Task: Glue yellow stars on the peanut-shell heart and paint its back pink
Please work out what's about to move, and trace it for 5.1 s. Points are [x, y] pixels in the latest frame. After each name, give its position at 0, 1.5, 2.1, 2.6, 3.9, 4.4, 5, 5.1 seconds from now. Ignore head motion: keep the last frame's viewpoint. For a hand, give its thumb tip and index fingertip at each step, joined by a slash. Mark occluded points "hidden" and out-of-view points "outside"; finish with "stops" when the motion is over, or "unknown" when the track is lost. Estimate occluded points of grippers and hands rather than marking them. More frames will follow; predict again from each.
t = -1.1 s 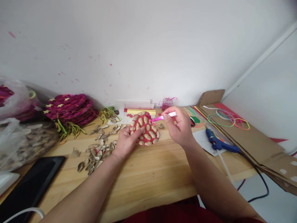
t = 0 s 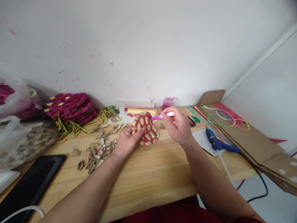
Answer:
right hand: [163, 114]/[162, 116] [167, 112]/[167, 115] [168, 112]/[168, 116] [167, 113]/[168, 116] [167, 112]/[167, 116] [158, 120]/[158, 122] [160, 116]/[159, 118] [160, 116]/[160, 118]

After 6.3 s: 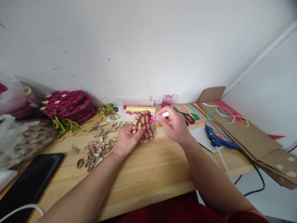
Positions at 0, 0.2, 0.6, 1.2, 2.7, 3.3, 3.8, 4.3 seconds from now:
white brush with pink tip: [159, 117] [161, 114] [163, 113] [165, 112] [160, 116] [160, 117] [159, 117] hidden
left hand: [145, 128]/[143, 133] [145, 128]/[143, 132] [145, 128]/[144, 132] [146, 128]/[144, 132] [146, 128]/[143, 132] [144, 123]/[142, 126] stops
right hand: [158, 115]/[159, 117] [160, 113]/[160, 115] [162, 111]/[162, 113] [165, 109]/[164, 112] [160, 114]/[159, 116] stops

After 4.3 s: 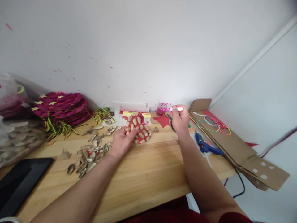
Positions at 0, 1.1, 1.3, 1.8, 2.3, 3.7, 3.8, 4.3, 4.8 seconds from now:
white brush with pink tip: hidden [167, 104] [168, 104] [168, 111] [158, 122] [156, 124] stops

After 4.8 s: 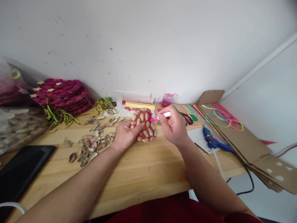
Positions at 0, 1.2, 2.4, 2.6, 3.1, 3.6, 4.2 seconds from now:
white brush with pink tip: [160, 116] [160, 116] [165, 113] [163, 114] [163, 114] [161, 115] [165, 112]
left hand: [147, 123]/[145, 127] [147, 123]/[145, 128] [146, 122]/[144, 126] [145, 122]/[144, 124] [146, 122]/[144, 126] [145, 122]/[143, 125] [142, 119]/[141, 120]
right hand: [160, 114]/[160, 117] [161, 114]/[160, 116] [166, 110]/[165, 112] [166, 109]/[164, 113] [164, 112]/[162, 114] [164, 112]/[162, 114] [168, 108]/[166, 111]

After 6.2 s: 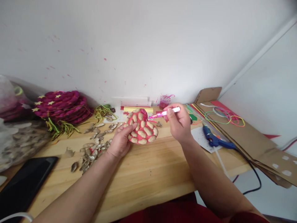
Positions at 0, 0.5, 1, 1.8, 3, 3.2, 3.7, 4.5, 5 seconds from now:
red heart covered with peanut shells: [141, 128] [141, 128] [141, 128] [141, 129] [145, 129] [145, 130] stops
white brush with pink tip: [164, 113] [162, 114] [164, 115] [167, 113] [158, 117] [161, 115] [162, 113] [163, 115] [164, 112]
left hand: [140, 124]/[139, 122] [140, 124]/[139, 120] [139, 124]/[139, 120] [138, 124]/[142, 122] [148, 128]/[146, 132] [147, 128]/[146, 130] stops
right hand: [168, 109]/[165, 111] [167, 109]/[164, 111] [167, 109]/[164, 113] [172, 106]/[168, 110] [160, 114]/[159, 116] [162, 112]/[160, 114] [167, 107]/[164, 111] stops

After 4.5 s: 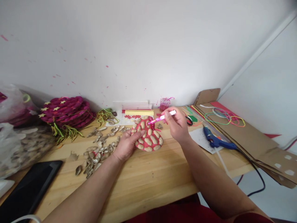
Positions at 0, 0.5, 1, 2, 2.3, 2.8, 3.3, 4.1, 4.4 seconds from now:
white brush with pink tip: [163, 117] [164, 115] [162, 116] [163, 117] [163, 118] [163, 116] [164, 115] [168, 99] [169, 97]
right hand: [166, 111]/[164, 115] [167, 110]/[164, 114] [167, 110]/[164, 114] [166, 111]/[164, 115] [165, 112]/[164, 117] [166, 112]/[164, 115] [167, 111]/[165, 114] [165, 97]/[167, 100] [167, 96]/[167, 99]

